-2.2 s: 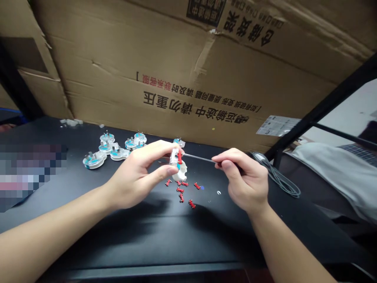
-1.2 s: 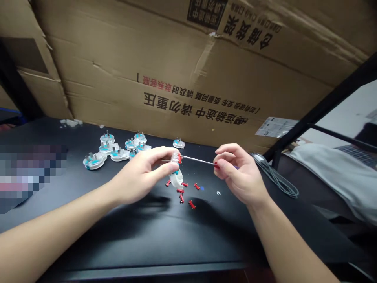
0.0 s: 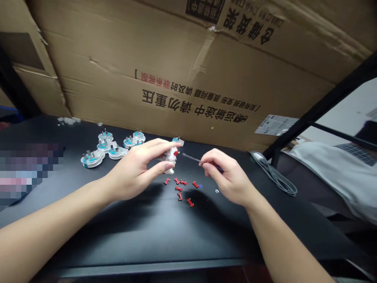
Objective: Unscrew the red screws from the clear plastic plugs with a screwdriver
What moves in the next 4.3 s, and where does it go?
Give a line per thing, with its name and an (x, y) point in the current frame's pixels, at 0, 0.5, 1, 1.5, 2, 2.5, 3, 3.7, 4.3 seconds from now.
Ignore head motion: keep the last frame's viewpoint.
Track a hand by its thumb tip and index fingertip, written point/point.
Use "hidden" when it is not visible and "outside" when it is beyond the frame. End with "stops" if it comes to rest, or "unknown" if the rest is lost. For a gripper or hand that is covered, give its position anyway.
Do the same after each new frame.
screwdriver with red and purple handle: (204, 163) (206, 168) (217, 168) (219, 168) (192, 168) (200, 163) (204, 156) (205, 153) (218, 151)
clear plastic plug with teal insert: (170, 159) (189, 174) (197, 180) (201, 179) (152, 163) (151, 158) (149, 153) (149, 153) hidden
clear plastic plug with teal insert: (178, 141) (178, 141) (178, 141) (178, 141) (178, 141) (181, 142) (166, 143) (167, 142) (170, 142)
small red clamp with screws: (176, 153) (188, 173) (191, 174) (191, 175) (164, 170) stops
left hand: (173, 162)/(181, 150) (182, 182)/(192, 166) (189, 185)/(196, 178) (189, 186)/(195, 177) (153, 168)/(155, 164) (181, 148)/(183, 140) (168, 145)/(167, 139) (166, 146)/(168, 135) (169, 145)/(170, 131)
right hand: (204, 165)/(201, 169) (188, 171)/(188, 179) (190, 176)/(192, 183) (191, 177)/(193, 181) (190, 170)/(190, 179) (199, 164)/(195, 169) (204, 156)/(199, 164) (207, 154)/(200, 159) (218, 152)/(212, 160)

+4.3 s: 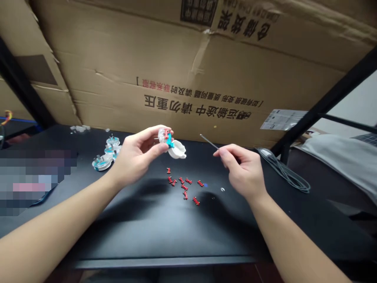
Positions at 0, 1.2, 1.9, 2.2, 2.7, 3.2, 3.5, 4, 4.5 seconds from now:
screwdriver with red and purple handle: (220, 150) (204, 172) (209, 160) (214, 161) (218, 162) (216, 160) (216, 160) (210, 160) (206, 161)
clear plastic plug with teal insert: (171, 144) (173, 161) (170, 163) (172, 162) (176, 159) (174, 157) (173, 158) stops
small red clamp with screws: (169, 133) (181, 160) (176, 147) (178, 151) (180, 153) (177, 149) (177, 150) (178, 151) (179, 154)
left hand: (171, 147)/(172, 134) (178, 168)/(182, 161) (178, 151)/(180, 157) (177, 153)/(180, 155) (180, 161)/(184, 156) (177, 158)/(181, 152) (177, 158)/(181, 151) (177, 159)/(181, 149) (178, 161)/(183, 152)
right hand: (219, 151)/(214, 159) (203, 166)/(205, 186) (208, 161)/(206, 155) (219, 152)/(216, 146) (221, 155)/(227, 142) (217, 159)/(224, 144) (214, 162)/(226, 143) (212, 161)/(208, 163) (208, 164)/(203, 165)

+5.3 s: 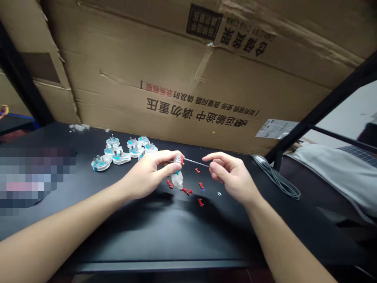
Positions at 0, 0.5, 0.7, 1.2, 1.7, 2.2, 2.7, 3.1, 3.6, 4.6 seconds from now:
screwdriver with red and purple handle: (210, 167) (214, 170) (210, 165) (211, 163) (211, 164) (205, 165) (214, 172) (203, 177) (203, 177) (210, 179)
clear plastic plug with teal insert: (177, 171) (180, 176) (177, 169) (176, 169) (177, 167) (176, 163) (187, 177) (186, 177) (183, 176) (182, 179)
small red clamp with screws: (182, 160) (183, 160) (183, 159) (182, 159) (183, 159) (183, 160) (191, 178) (191, 178) stops
left hand: (182, 163)/(183, 169) (183, 161)/(185, 169) (183, 164)/(184, 168) (181, 164)/(182, 168) (180, 164)/(182, 164) (180, 165)/(185, 157) (188, 186)/(196, 170) (185, 184)/(194, 170) (184, 181)/(193, 167) (189, 178)/(192, 167)
right hand: (208, 163)/(204, 165) (211, 169)/(215, 163) (210, 161)/(211, 156) (210, 162)/(216, 147) (210, 160)/(212, 150) (203, 167)/(203, 170) (193, 174)/(192, 181) (189, 182)/(192, 191) (189, 179)/(187, 182) (192, 176)/(193, 180)

